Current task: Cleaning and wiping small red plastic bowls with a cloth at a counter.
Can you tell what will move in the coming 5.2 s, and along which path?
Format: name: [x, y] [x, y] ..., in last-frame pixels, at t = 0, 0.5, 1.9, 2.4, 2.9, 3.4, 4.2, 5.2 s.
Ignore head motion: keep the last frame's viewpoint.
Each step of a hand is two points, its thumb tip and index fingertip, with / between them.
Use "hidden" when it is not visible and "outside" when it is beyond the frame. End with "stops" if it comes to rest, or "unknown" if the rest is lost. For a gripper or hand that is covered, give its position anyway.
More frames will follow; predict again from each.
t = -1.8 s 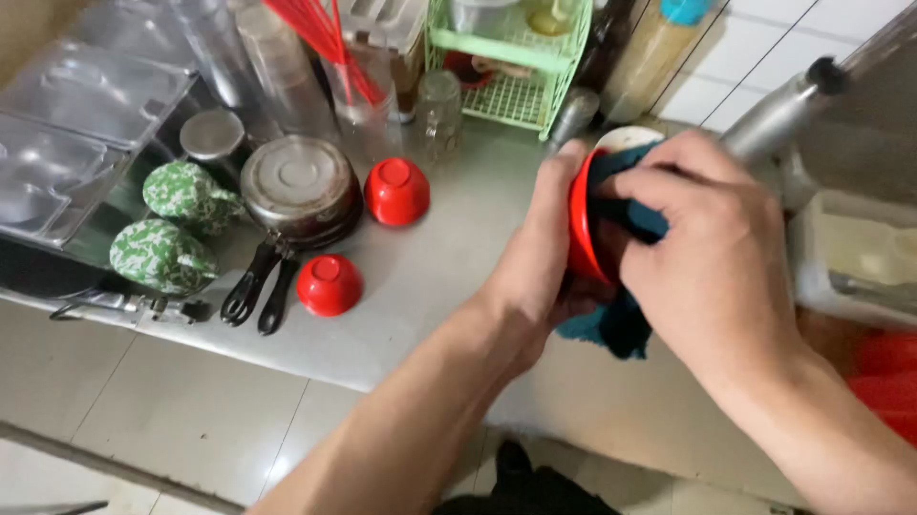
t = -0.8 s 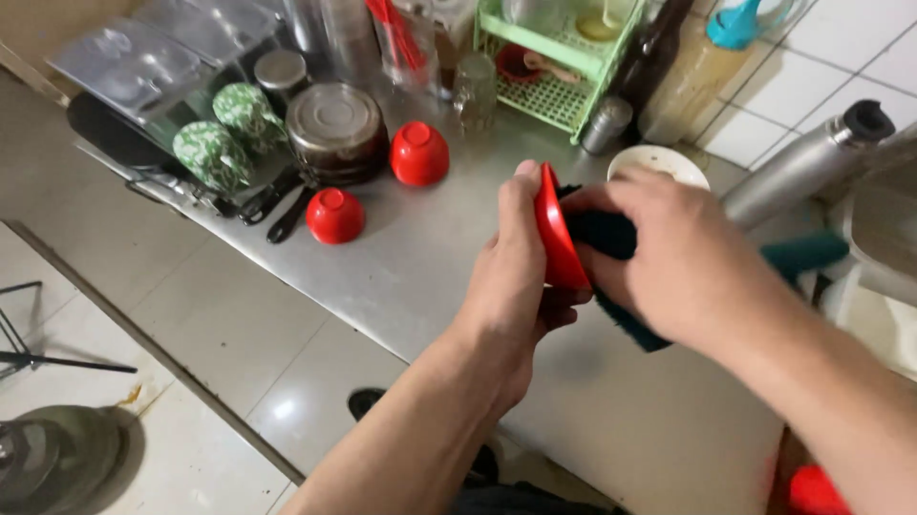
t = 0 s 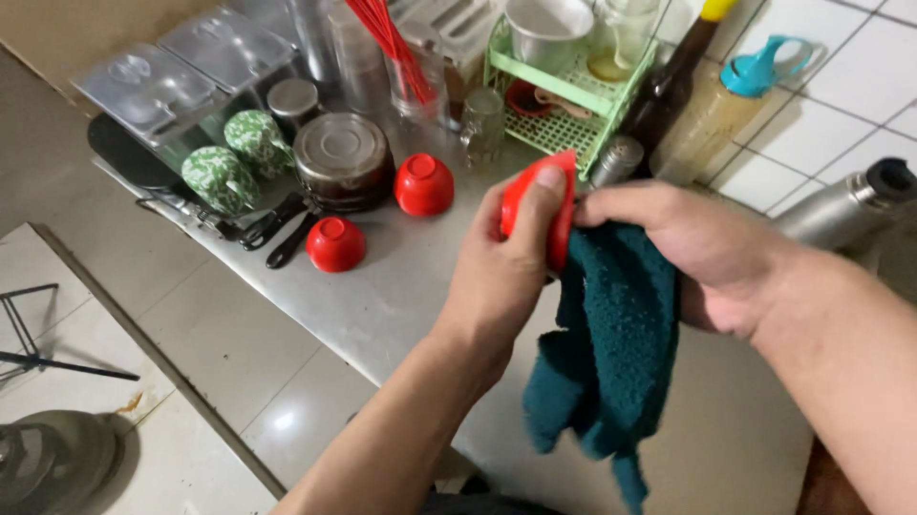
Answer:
small red plastic bowl: [542, 209] [582, 270] [474, 287] [493, 164] [557, 206] [604, 275] outside outside
dark teal cloth: [613, 336] [629, 373] [501, 418] [489, 304] [468, 287] [521, 315] [716, 436] [706, 414]
left hand: [550, 176]/[559, 181] [584, 288]/[574, 223] [475, 348]/[492, 271] [502, 264]/[530, 249] [488, 255]/[528, 217] [586, 252]/[595, 302] [762, 384]/[756, 406] [754, 347]/[744, 371]
right hand: [578, 216]/[554, 248] [600, 246]/[561, 281] [530, 319]/[505, 310] [598, 205]/[557, 187] [677, 250]/[638, 227] [663, 317]/[679, 309] outside unknown

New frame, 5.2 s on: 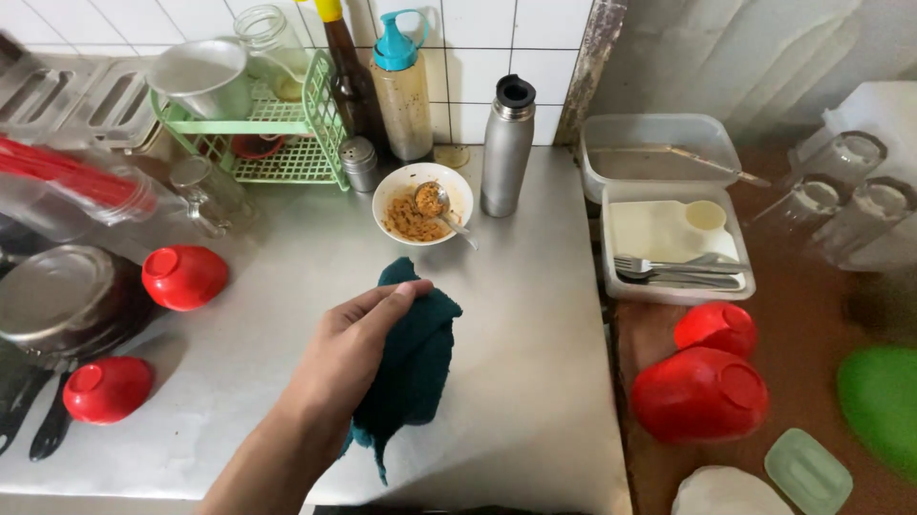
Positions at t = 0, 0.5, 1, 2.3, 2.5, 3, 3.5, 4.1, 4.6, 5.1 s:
dark teal cloth: [410, 358] [295, 400] [37, 443] [152, 448] [108, 424] [1, 388] [179, 422] [222, 342] [186, 342] [161, 348]
small red plastic bowl: [107, 388] [107, 388] [107, 388] [91, 399] [36, 388] [40, 368] [121, 317] [196, 328] [161, 335] [144, 330]
left hand: [408, 280]/[435, 297] [281, 309]/[327, 324] [2, 375]/[107, 357] [69, 427]/[42, 377] [5, 406]/outside outside/[1, 361] outside/[64, 282] [5, 324]/[168, 319] outside/[154, 327] outside/[149, 327]

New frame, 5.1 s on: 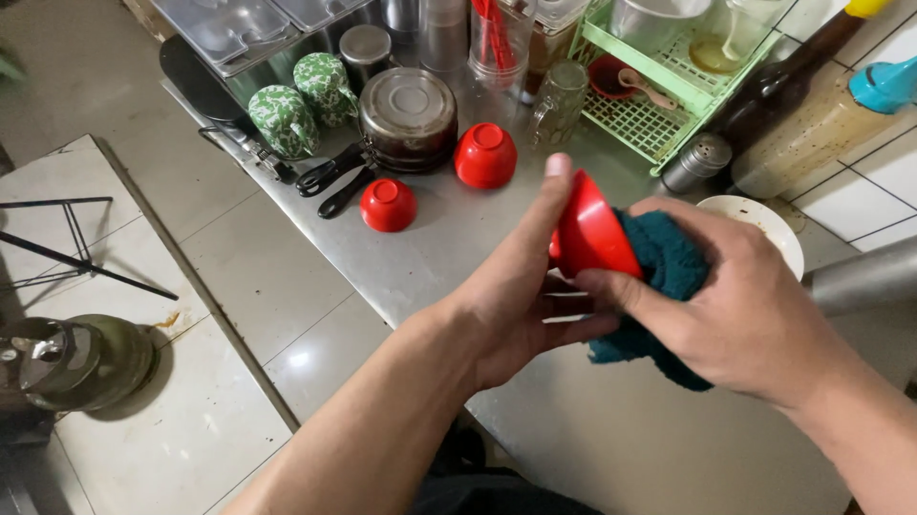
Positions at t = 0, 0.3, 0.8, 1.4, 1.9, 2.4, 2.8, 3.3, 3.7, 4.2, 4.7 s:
dark teal cloth: [662, 279] [660, 278] [669, 273] [671, 347] [662, 333] [632, 339] [570, 310] [461, 218] [443, 237] [442, 239] [455, 254]
small red plastic bowl: [590, 232] [590, 235] [596, 231] [609, 295] [598, 280] [578, 269] [533, 224] [434, 167] [428, 188] [431, 205] [458, 194]
left hand: [556, 165]/[619, 239] [562, 170]/[612, 236] [566, 175]/[617, 241] [593, 214]/[607, 280] [571, 214]/[608, 273] [555, 192]/[589, 239] [513, 159]/[560, 222] [429, 107]/[473, 180] [437, 135]/[473, 199] [449, 152]/[489, 237] [468, 146]/[496, 218]
right hand: [594, 289]/[614, 253] [594, 293]/[614, 244] [606, 294]/[621, 245] [605, 302]/[623, 306] [601, 274]/[620, 290] [570, 272]/[604, 270] [510, 234]/[552, 236] [402, 207]/[451, 195] [398, 206]/[434, 203] [390, 216]/[442, 216] [418, 203]/[454, 212]

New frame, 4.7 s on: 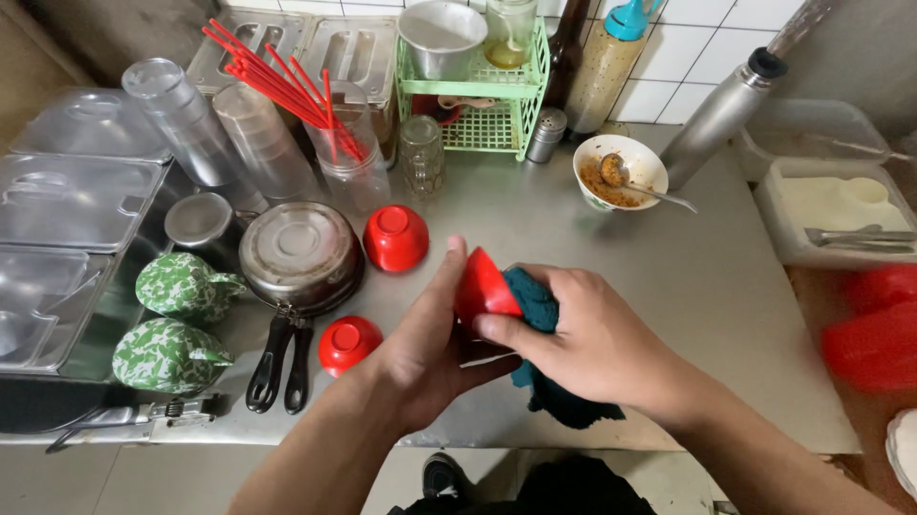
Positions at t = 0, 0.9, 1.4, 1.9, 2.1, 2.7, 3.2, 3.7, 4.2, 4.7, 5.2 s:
dark teal cloth: [542, 336] [517, 361] [523, 359] [500, 321] [522, 357] [547, 317] [677, 360] [780, 348] [781, 310] [762, 278] [761, 287]
small red plastic bowl: [484, 290] [459, 314] [472, 317] [454, 307] [471, 318] [491, 292] [614, 302] [705, 297] [687, 263] [680, 259] [703, 288]
left hand: [457, 248]/[510, 283] [437, 264]/[481, 302] [441, 270]/[489, 305] [432, 262]/[492, 297] [443, 260]/[493, 298] [465, 245]/[523, 282] [588, 240]/[622, 270] [667, 240]/[685, 267] [652, 244]/[668, 255] [654, 243]/[662, 258] [674, 245]/[673, 272]
right hand: [483, 323]/[497, 305] [454, 330]/[466, 325] [458, 319]/[474, 322] [453, 346]/[483, 326] [460, 322]/[475, 328] [491, 315]/[511, 310] [620, 283]/[621, 305] [707, 284]/[691, 299] [739, 266]/[690, 272] [734, 269]/[693, 263] [726, 307]/[702, 298]

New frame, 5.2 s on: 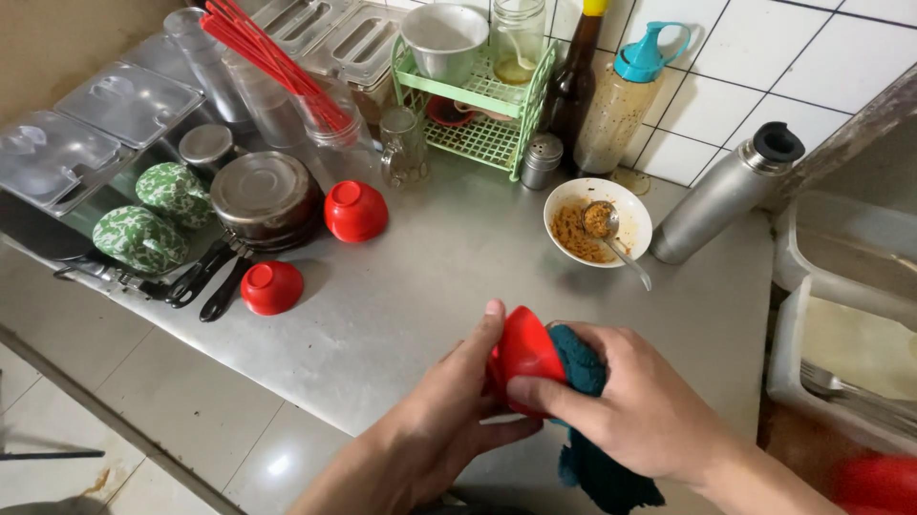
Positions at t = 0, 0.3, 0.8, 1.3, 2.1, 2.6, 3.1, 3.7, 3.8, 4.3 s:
dark teal cloth: [585, 386] [559, 389] [523, 410] [414, 399] [264, 360] [262, 380] [202, 353] [201, 305] [162, 280] [240, 244]
small red plastic bowl: [526, 360] [500, 366] [465, 378] [365, 363] [240, 331] [254, 316] [206, 282] [189, 240] [176, 215] [223, 191]
left hand: [500, 299]/[528, 335] [469, 328]/[515, 348] [431, 341]/[491, 371] [327, 324]/[408, 363] [212, 289]/[293, 343] [214, 269]/[289, 312] [166, 248]/[247, 287] [147, 185]/[236, 206] [151, 164]/[245, 206] [181, 153]/[266, 195]
right hand: [515, 386]/[530, 373] [493, 406]/[508, 369] [454, 439]/[476, 395] [346, 414]/[377, 378] [194, 350]/[252, 345] [217, 318]/[263, 324] [165, 270]/[206, 279] [167, 215]/[217, 233] [108, 232]/[184, 222] [181, 213]/[246, 208]

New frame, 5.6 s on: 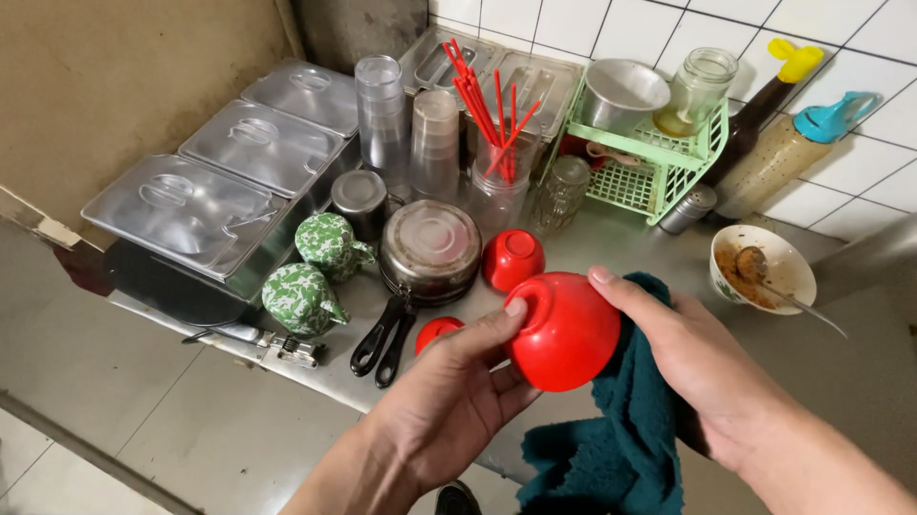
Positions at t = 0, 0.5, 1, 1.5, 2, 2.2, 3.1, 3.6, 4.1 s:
dark teal cloth: [628, 415] [568, 334] [552, 296] [570, 332] [627, 326] [645, 339] [852, 464] [795, 447] [795, 447]
small red plastic bowl: [562, 330] [525, 350] [513, 349] [510, 345] [565, 341] [575, 330] [822, 426] [754, 394] [824, 472]
left hand: [507, 302]/[539, 309] [513, 329]/[545, 322] [500, 334]/[522, 319] [498, 328]/[519, 319] [549, 320]/[565, 325] [590, 319]/[607, 327] [797, 402]/[808, 391] [731, 371]/[753, 369] [802, 439]/[820, 454]
right hand: [607, 277]/[584, 315] [551, 324]/[554, 304] [523, 302]/[541, 280] [544, 333]/[562, 305] [594, 307]/[618, 294] [626, 335]/[652, 310] [819, 434]/[822, 406] [760, 439]/[772, 360] [794, 489]/[829, 417]

